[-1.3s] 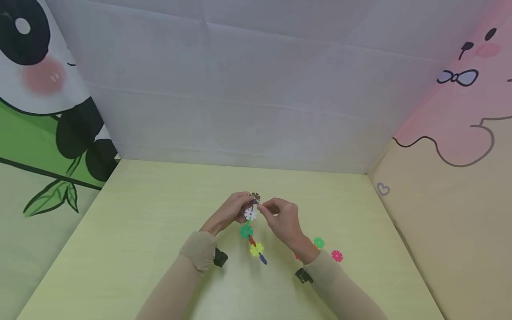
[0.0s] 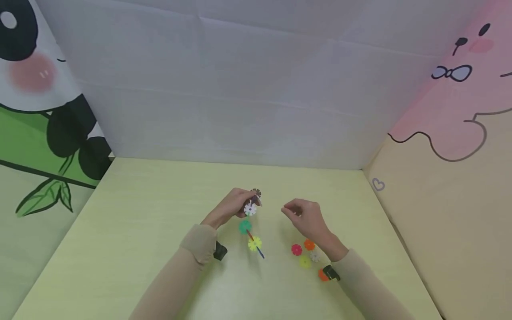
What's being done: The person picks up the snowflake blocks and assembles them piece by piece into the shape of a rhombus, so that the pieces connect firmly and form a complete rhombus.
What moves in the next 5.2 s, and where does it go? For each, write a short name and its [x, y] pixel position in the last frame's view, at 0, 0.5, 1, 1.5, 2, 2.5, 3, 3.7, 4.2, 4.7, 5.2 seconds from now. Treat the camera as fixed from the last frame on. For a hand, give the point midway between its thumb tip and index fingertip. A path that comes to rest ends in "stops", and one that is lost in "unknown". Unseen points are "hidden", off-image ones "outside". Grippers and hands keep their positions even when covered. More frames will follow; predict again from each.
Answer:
light green snowflake block: [315, 239] [315, 239] [316, 238] [317, 239] [318, 238] [299, 218] [271, 214] [262, 212] stops
right hand: [276, 210] [307, 231] [308, 239] [309, 239] [312, 235] [292, 215] [267, 211] [258, 208] stops

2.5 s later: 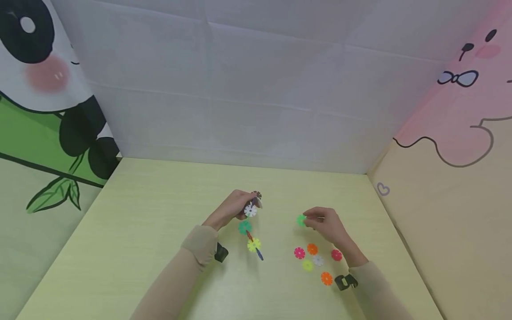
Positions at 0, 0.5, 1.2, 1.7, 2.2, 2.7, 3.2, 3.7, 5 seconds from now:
light green snowflake block: [302, 220] [275, 216] [266, 214] [265, 213] [267, 211] stops
right hand: [296, 218] [271, 213] [262, 210] [261, 209] [263, 209] stops

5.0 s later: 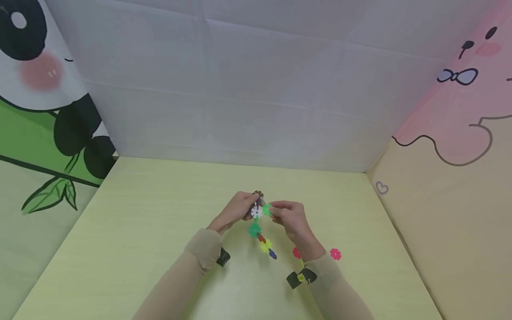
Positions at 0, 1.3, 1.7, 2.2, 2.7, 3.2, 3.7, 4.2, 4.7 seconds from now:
multicolored snowflake block assembly: [256, 223] [258, 229] [260, 231] [261, 232] [265, 229] [268, 233] [265, 234] stops
left hand: [254, 201] [255, 206] [258, 209] [258, 207] [254, 202] [259, 211] stops
right hand: [262, 207] [262, 209] [261, 208] [263, 209] [267, 207] [266, 210] [266, 210] [281, 212] [315, 233]

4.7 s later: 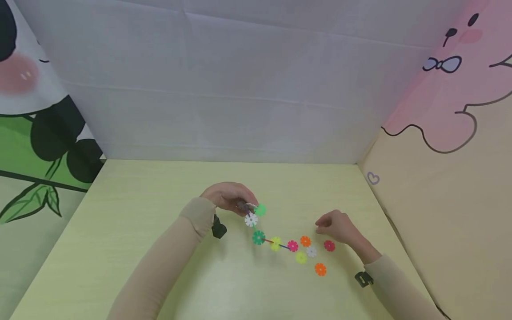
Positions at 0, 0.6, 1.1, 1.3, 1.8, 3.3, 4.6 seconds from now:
pink snowflake block: [330, 245] [329, 244] [331, 245] [326, 237] [294, 223] [268, 216] [264, 217]
right hand: [308, 227] [322, 245] [323, 243] [318, 237] [286, 226] [261, 220] [256, 218]

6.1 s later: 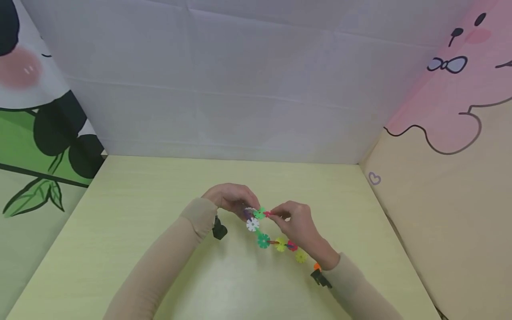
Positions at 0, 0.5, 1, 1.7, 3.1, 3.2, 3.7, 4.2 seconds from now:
light green snowflake block: [259, 214] [257, 214] [252, 212] stops
pink snowflake block: [268, 214] [267, 214] [262, 211] stops
orange snowflake block: [307, 241] [307, 241] [307, 241] [305, 240] [297, 217] [292, 213] [277, 211] [269, 212]
left hand: [253, 211] [251, 211] [246, 209] stops
right hand: [262, 216] [269, 214] [295, 229] [299, 240] [291, 215] [286, 211] [270, 209] [263, 209]

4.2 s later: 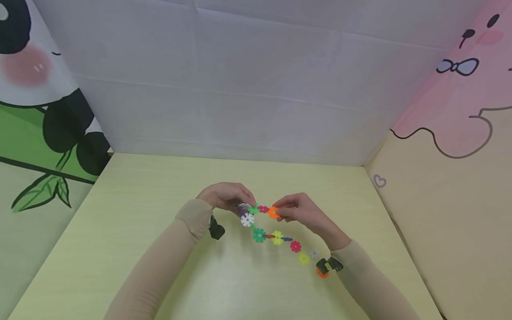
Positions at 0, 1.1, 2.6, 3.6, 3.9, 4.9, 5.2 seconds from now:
orange snowflake block: [274, 212] [275, 211] [274, 209] [273, 208] [270, 210] [267, 206] [265, 203]
right hand: [267, 209] [268, 207] [266, 203] [265, 204] [262, 205] [281, 209] [294, 222]

